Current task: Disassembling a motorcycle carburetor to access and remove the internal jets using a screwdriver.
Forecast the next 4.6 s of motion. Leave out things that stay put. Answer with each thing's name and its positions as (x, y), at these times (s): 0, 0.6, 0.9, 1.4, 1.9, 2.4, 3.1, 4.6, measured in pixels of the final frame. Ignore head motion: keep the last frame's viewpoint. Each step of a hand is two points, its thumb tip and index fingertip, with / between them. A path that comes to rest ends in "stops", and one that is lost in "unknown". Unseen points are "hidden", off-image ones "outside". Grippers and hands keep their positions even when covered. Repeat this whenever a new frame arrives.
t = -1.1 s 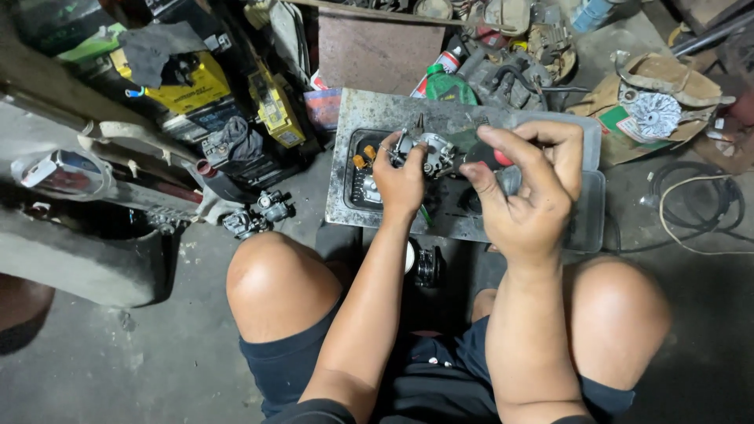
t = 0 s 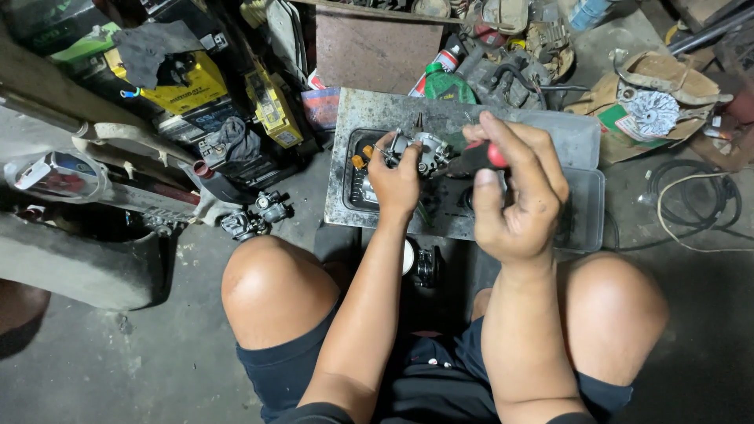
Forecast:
red and black screwdriver: (477, 159) (474, 159) (475, 150) (470, 154) (471, 156) (474, 146) (461, 153) (474, 149)
right hand: (480, 159)/(480, 112) (452, 164)/(474, 117) (481, 149)/(481, 109) (472, 155)/(472, 112) (467, 165)/(476, 118) (472, 143)/(498, 100) (436, 156)/(465, 120) (482, 158)/(493, 108)

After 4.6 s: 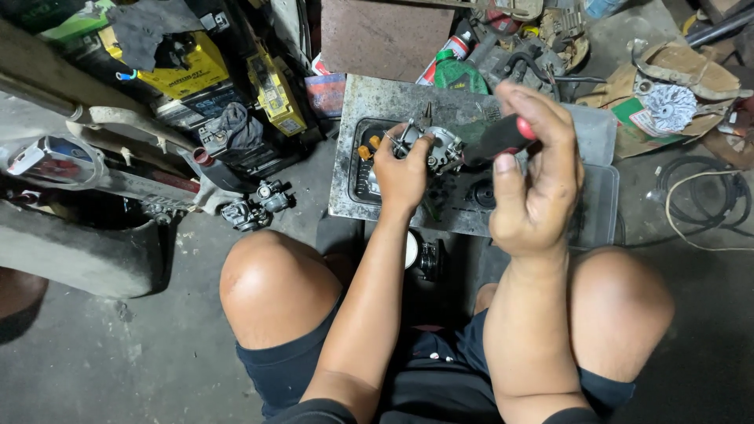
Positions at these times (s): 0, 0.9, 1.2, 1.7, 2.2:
right hand: (500, 151)/(514, 98) (470, 161)/(494, 108) (501, 154)/(516, 98) (491, 163)/(498, 109) (490, 161)/(496, 115)

